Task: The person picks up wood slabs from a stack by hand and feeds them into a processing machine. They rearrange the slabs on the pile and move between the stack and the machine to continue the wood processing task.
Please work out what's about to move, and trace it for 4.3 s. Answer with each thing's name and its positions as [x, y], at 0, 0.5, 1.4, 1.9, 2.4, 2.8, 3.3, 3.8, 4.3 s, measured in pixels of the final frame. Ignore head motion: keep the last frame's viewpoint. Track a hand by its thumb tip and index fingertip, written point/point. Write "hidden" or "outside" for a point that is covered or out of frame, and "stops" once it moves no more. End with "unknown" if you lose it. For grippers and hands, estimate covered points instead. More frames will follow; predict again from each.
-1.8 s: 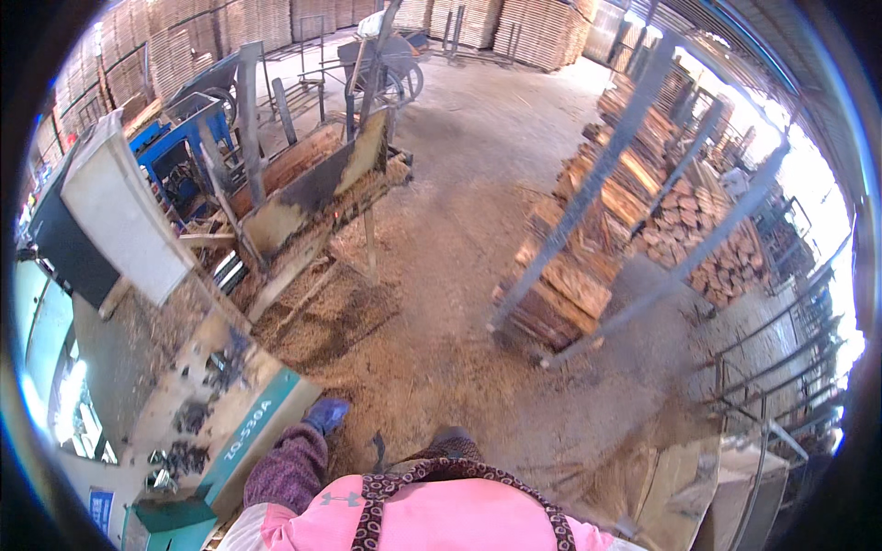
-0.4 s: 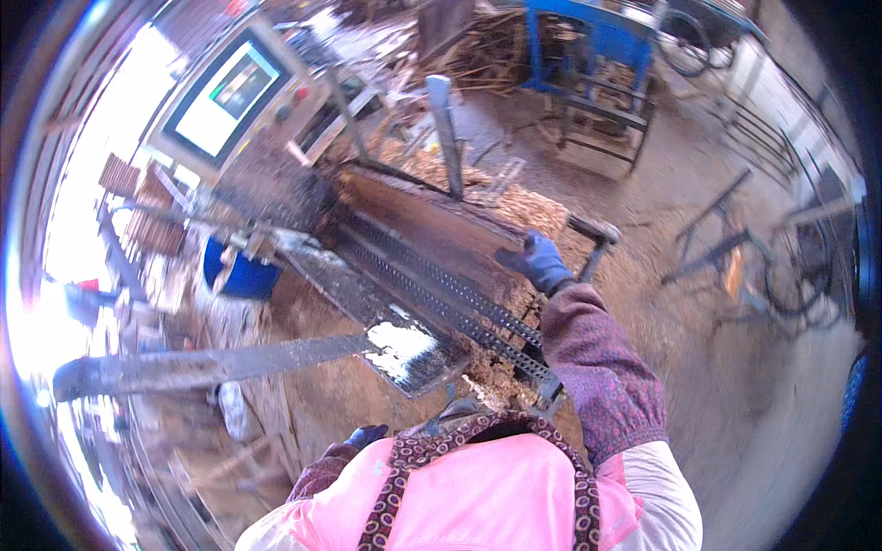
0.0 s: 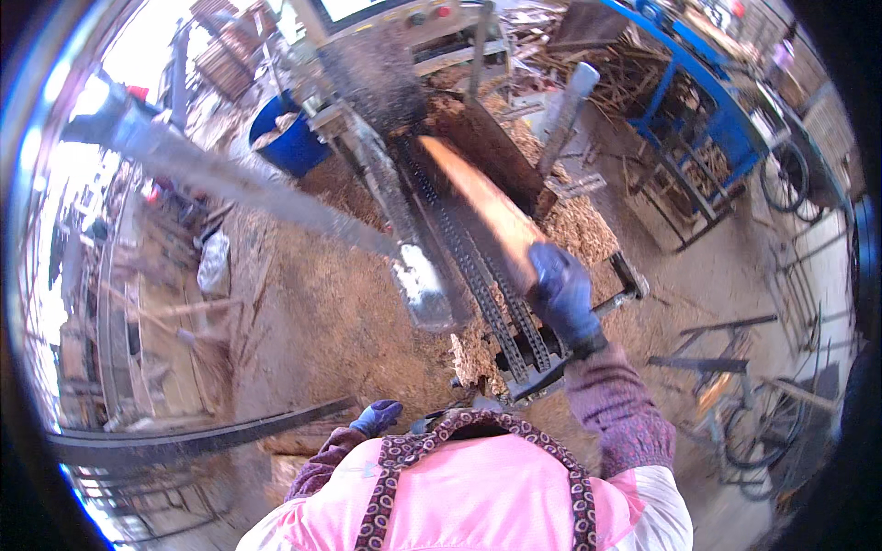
orange-faced wood slab: [482, 207] [464, 267] hidden hidden hidden hidden hidden hidden hidden
left hand: [400, 409]/[402, 406] [410, 455]/[415, 463] outside outside outside outside outside outside outside
right hand: [533, 280]/[534, 250] [501, 426]/[493, 411] outside outside outside outside outside outside outside

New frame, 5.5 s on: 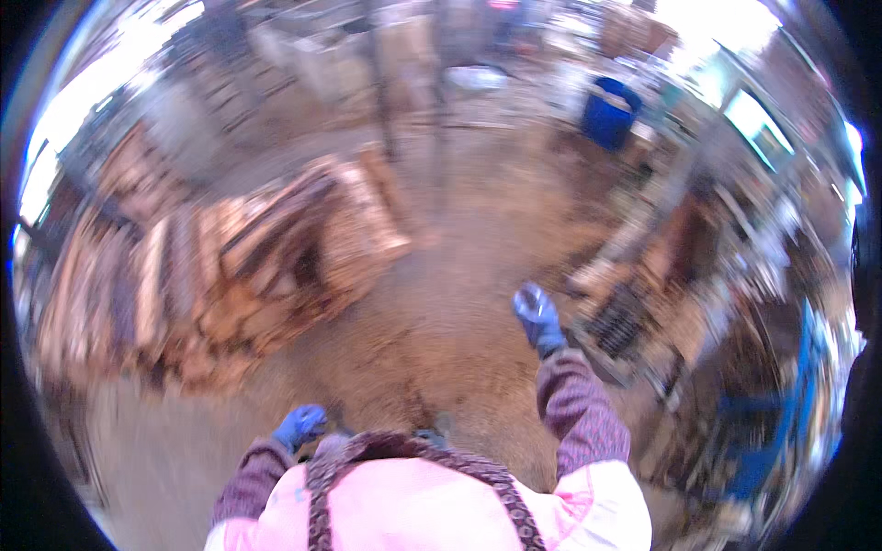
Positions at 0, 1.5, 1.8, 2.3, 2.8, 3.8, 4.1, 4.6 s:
pale slab with dark bark edge: [152, 282] [217, 282] [283, 254] [598, 361] [677, 244] hidden hidden hidden
wide slab with rough bark edges: hidden hidden hidden hidden hidden [202, 236] [201, 233] [199, 205]
left hand: [322, 410]/[325, 416] [195, 272]/[210, 250] [272, 261]/[284, 245] [546, 390]/[567, 345] [329, 338]/[333, 335] [195, 300]/[175, 280] [189, 293]/[179, 278] [190, 229]/[197, 232]
right hand: [516, 298]/[525, 287] [269, 315]/[273, 322] [304, 283]/[324, 263] [578, 390]/[587, 379] [669, 277]/[680, 278] [212, 257]/[218, 267] [202, 269]/[212, 276] [213, 199]/[226, 208]

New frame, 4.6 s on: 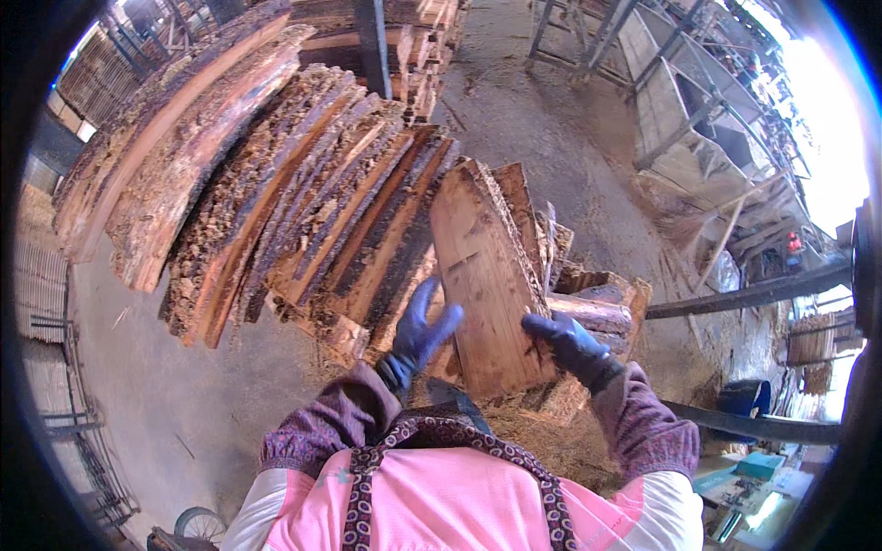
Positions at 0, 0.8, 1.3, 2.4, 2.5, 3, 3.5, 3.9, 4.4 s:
dark bark slab with reddish streak: [539, 381] [542, 406] [580, 541] outside outside outside [566, 412] [544, 376] [554, 337]
wide slab with rough bark edges: [492, 280] [535, 436] [602, 536] outside outside hidden hidden hidden hidden
broad knotted wood slab: hidden hidden hidden hidden hidden hidden hidden [386, 262] [405, 203]
orange-striped slab with dark edges: hidden hidden hidden hidden hidden hidden hidden [358, 241] [379, 188]
left hand: [454, 305]/[449, 283] [489, 420]/[507, 401] [567, 521]/[586, 510] outside outside outside [392, 493]/[397, 473] [327, 407]/[332, 394] [374, 267]/[348, 229]
right hand: [527, 323]/[519, 323] [570, 460]/[551, 433] outside outside outside outside [600, 399]/[593, 379] [500, 345]/[529, 321] [375, 238]/[373, 232]

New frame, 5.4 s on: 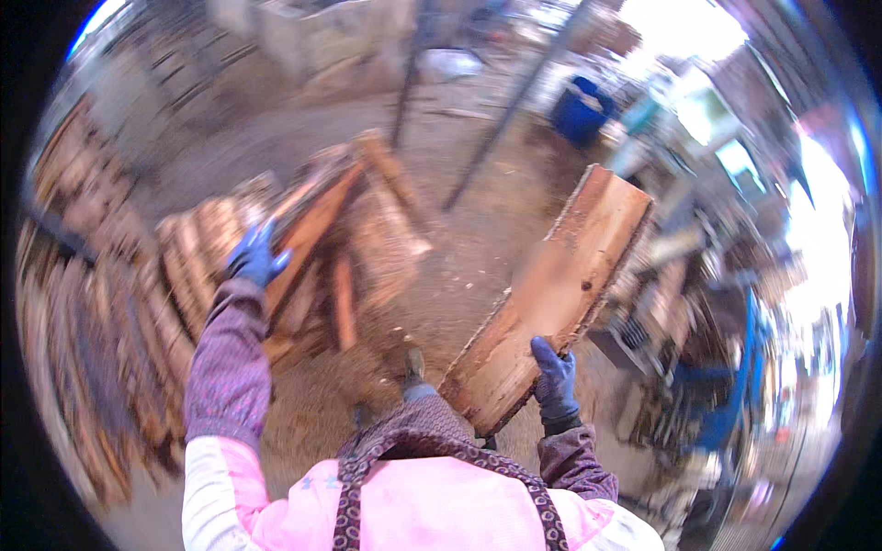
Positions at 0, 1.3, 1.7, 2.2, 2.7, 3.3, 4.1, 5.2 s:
dark bark slab with reddish streak: [343, 292] [337, 301] [298, 218] [333, 230] [337, 236] [587, 373] [740, 463] [746, 491]
broad knotted wood slab: [551, 296] hidden hidden [666, 288] [666, 288] [666, 288] [666, 288] hidden
orange-striped slab with dark edges: [311, 234] [314, 233] [265, 230] [285, 242] [285, 250] [523, 318] [721, 429] [740, 484]
flat bark-covered slab: [300, 197] [285, 212] [271, 249] hidden hidden [501, 312] [704, 433] [732, 495]
left hand: [287, 250]/[274, 217] [288, 280]/[275, 249] [255, 245]/[249, 230] [277, 223]/[281, 221] [265, 220]/[282, 229] [502, 305]/[517, 235] [716, 424]/[721, 400] [735, 482]/[739, 477]
right hand: [537, 341]/[536, 336] [341, 332]/[347, 335] [308, 281]/[336, 305] [322, 260]/[317, 277] [317, 265]/[305, 275] [485, 357]/[492, 335] [660, 447]/[664, 440] [707, 510]/[706, 507]

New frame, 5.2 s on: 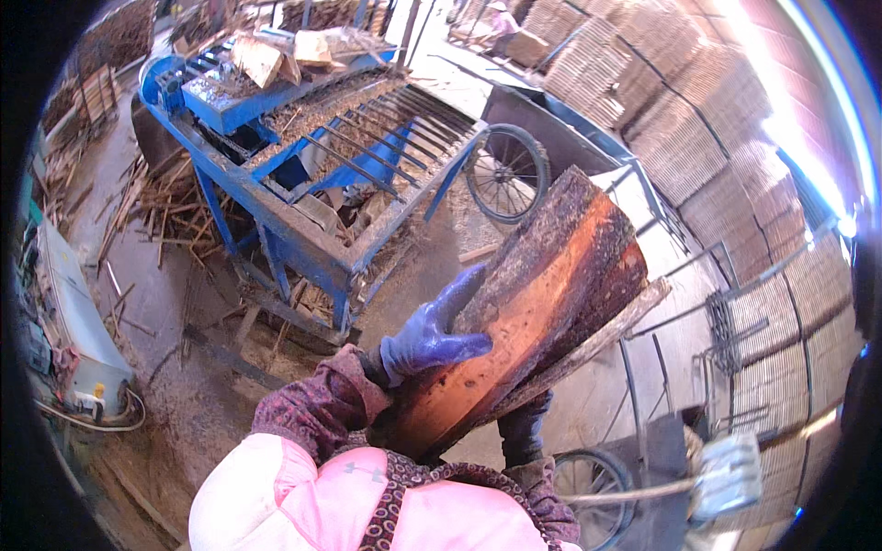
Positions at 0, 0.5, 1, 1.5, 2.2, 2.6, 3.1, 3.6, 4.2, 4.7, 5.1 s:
dark bark slab with reddish streak: [572, 351] outside outside outside outside outside outside outside [353, 1] outside [476, 12]
orange-striped slab with dark edges: [517, 310] [401, 48] [300, 27] [292, 21] stops
flat bark-covered slab: [537, 320] [410, 77] [357, 52] [323, 39] stops
left hand: [489, 347]/[483, 270] [373, 44]/[349, 32] [338, 43]/[320, 30] [372, 89]/[356, 56] [277, 237]/[236, 233] [285, 216]/[240, 214] [283, 216]/[245, 221] [278, 247]/[232, 248] [297, 198]/[270, 183] [397, 105]/[380, 96] [417, 105]/[416, 107]
right hand: [536, 378]/[525, 361] [459, 77]/[435, 78] [323, 40]/[317, 43] [439, 106]/[431, 103] [368, 259]/[360, 261] [326, 247]/[315, 255] [378, 256]/[368, 265] [383, 86]/[375, 80] [337, 48]/[340, 50] [353, 36]/[349, 25] [451, 97]/[438, 84]

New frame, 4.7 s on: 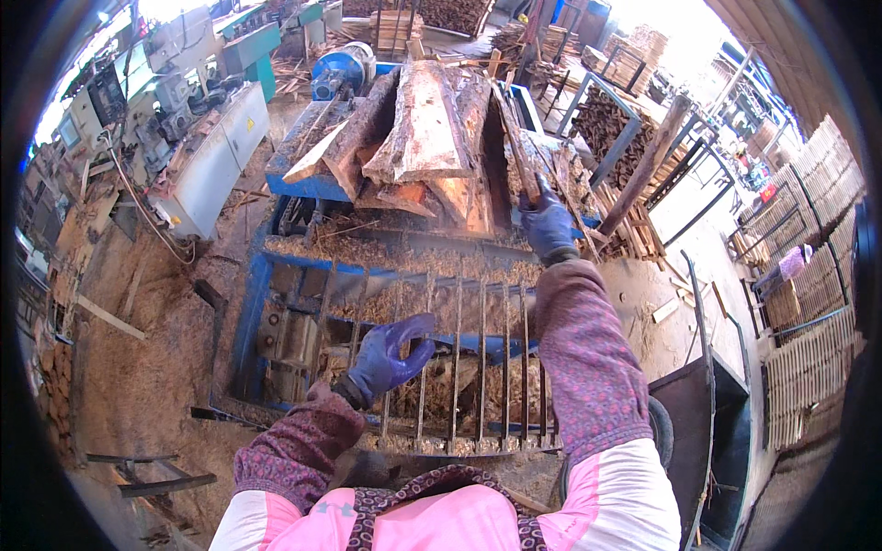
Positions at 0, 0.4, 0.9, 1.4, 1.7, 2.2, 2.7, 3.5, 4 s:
dark bark slab with reddish streak: [518, 152] [604, 353] [587, 393] [553, 293] [547, 255] hidden hidden hidden hidden
orange-striped slab with dark edges: [427, 121] [427, 121] [427, 121] [427, 121] [428, 129] [493, 350] [447, 323] [448, 256] hidden
flat bark-covered slab: [475, 172] [475, 172] [475, 172] [475, 172] [475, 172] [475, 172] [475, 172] [517, 309] [477, 353]
left hand: [431, 350]/[430, 317] [506, 365]/[508, 364] [480, 433]/[488, 380] [504, 267]/[499, 213] [457, 181]/[461, 144] [477, 467]/[499, 452] [441, 424]/[465, 380] [496, 420]/[480, 364] [459, 438]/[454, 385]
right hand: [523, 194]/[539, 173] [530, 407]/[551, 368] [498, 388]/[495, 368] [486, 346]/[493, 319] [507, 295]/[507, 282] [489, 410]/[478, 406] [487, 298]/[470, 295] [532, 409]/[529, 410] [479, 398]/[468, 404]

